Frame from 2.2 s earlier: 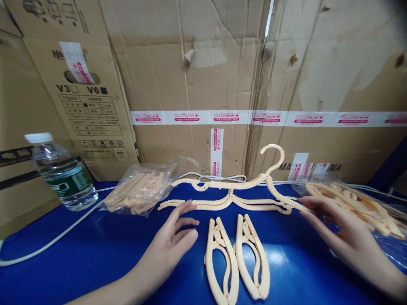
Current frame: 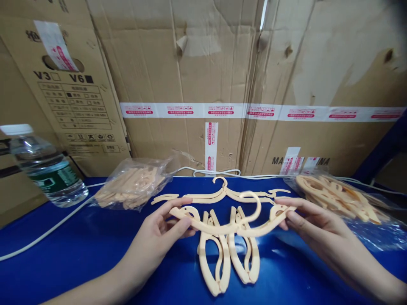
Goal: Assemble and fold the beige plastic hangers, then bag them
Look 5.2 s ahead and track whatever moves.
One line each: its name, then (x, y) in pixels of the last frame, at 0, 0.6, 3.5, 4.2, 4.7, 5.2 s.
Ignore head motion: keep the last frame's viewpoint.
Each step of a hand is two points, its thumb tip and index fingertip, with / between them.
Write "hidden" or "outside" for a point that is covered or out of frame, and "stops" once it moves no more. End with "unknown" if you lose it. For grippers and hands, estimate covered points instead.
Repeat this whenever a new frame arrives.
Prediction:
beige folding plastic hanger: (233, 225) (229, 285) (273, 241) (275, 233) (276, 239) (269, 239)
left hand: (193, 214)/(193, 201) (216, 255)/(210, 248) unknown

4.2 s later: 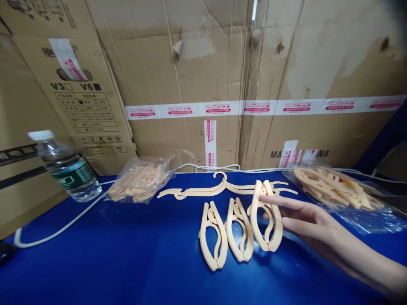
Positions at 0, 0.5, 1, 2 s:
beige folding plastic hanger: (266, 217) (269, 224) (261, 224) (250, 218)
right hand: (279, 218)/(261, 198) (269, 225)/(257, 202) (265, 242)/(251, 204) (256, 261)/(238, 220)

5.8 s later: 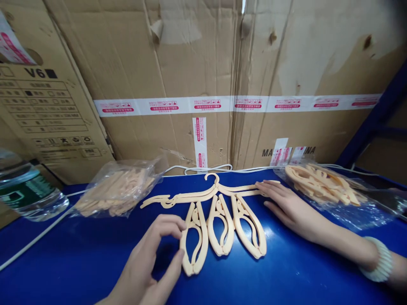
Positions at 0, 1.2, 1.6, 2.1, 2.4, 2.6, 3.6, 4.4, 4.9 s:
beige folding plastic hanger: (217, 188) (239, 168) (221, 198) (219, 204) (221, 207) (218, 203) (221, 281) (228, 265) (230, 298)
left hand: (176, 248)/(175, 238) (173, 218)/(167, 196) (182, 230)/(176, 196) (182, 223)/(182, 217) (184, 225)/(183, 221) (183, 224)/(184, 221) (204, 252)/(190, 226) (206, 296)/(217, 251) outside/(225, 273)
right hand: (268, 200)/(256, 186) (279, 198)/(273, 192) (277, 216)/(265, 209) (285, 225)/(264, 210) (292, 225)/(268, 207) (288, 220)/(266, 205) (270, 302)/(250, 277) outside/(242, 260) outside/(247, 291)

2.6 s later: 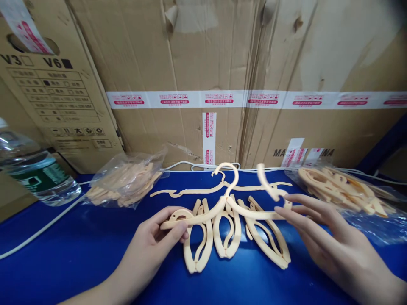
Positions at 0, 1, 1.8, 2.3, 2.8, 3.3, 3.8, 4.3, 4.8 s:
beige folding plastic hanger: (227, 202) (231, 290) (239, 273) outside (303, 218) (295, 233) (288, 229) (278, 222) (278, 222)
left hand: (190, 220)/(190, 218) (212, 253)/(197, 223) (213, 299)/(226, 253) outside/(234, 278) (206, 291)/(214, 271) (205, 299)/(226, 267) outside/(236, 263) outside/(237, 256) (216, 303)/(231, 258)
right hand: (303, 228)/(279, 209) outside/(261, 285) outside/(252, 265) outside/(258, 301) (308, 217)/(298, 220) (306, 250)/(285, 220) outside/(257, 245) (274, 303)/(248, 232) (271, 295)/(248, 231)

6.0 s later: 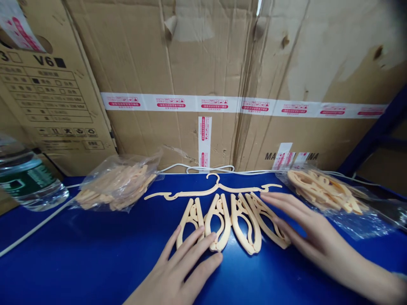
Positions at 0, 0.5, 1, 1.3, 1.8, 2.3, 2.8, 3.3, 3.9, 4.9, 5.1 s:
beige folding plastic hanger: (218, 186) (218, 186) (222, 168) (247, 164) (224, 208) (225, 212) (222, 209) (228, 249) (219, 271) (225, 266) (226, 266)
left hand: outside/(223, 258) (202, 289)/(222, 270) (195, 287)/(212, 262) (173, 221)/(175, 204) (185, 234)/(182, 205) (187, 236)/(190, 224) (187, 234)/(189, 221) (189, 237)/(184, 220) (198, 251)/(187, 216) (200, 281)/(213, 252) (201, 288)/(216, 253)
right hand: (276, 221)/(260, 199) (253, 189)/(247, 190) (258, 183)/(261, 184) (286, 200)/(285, 195) (279, 234)/(269, 221) (305, 237)/(282, 214) (280, 229)/(267, 207) (278, 225)/(265, 218) outside/(249, 258) outside/(251, 261) outside/(253, 262)

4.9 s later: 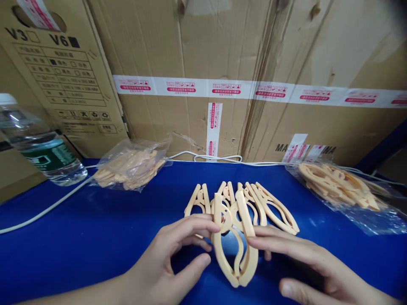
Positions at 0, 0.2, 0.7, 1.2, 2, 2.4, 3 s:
beige folding plastic hanger: (234, 239) (235, 239) (249, 258) (307, 197) (303, 206) (309, 200) (309, 200)
left hand: (207, 254)/(220, 230) (208, 259)/(222, 231) (217, 304)/(241, 249) (203, 269)/(231, 240) (204, 263)/(225, 232) (216, 284)/(229, 236) (210, 255)/(219, 210)
right hand: (283, 288)/(256, 242) (285, 288)/(258, 243) outside/(258, 260) (302, 193)/(298, 195) (303, 209)/(299, 208) (276, 284)/(251, 219) (252, 245)/(238, 201)

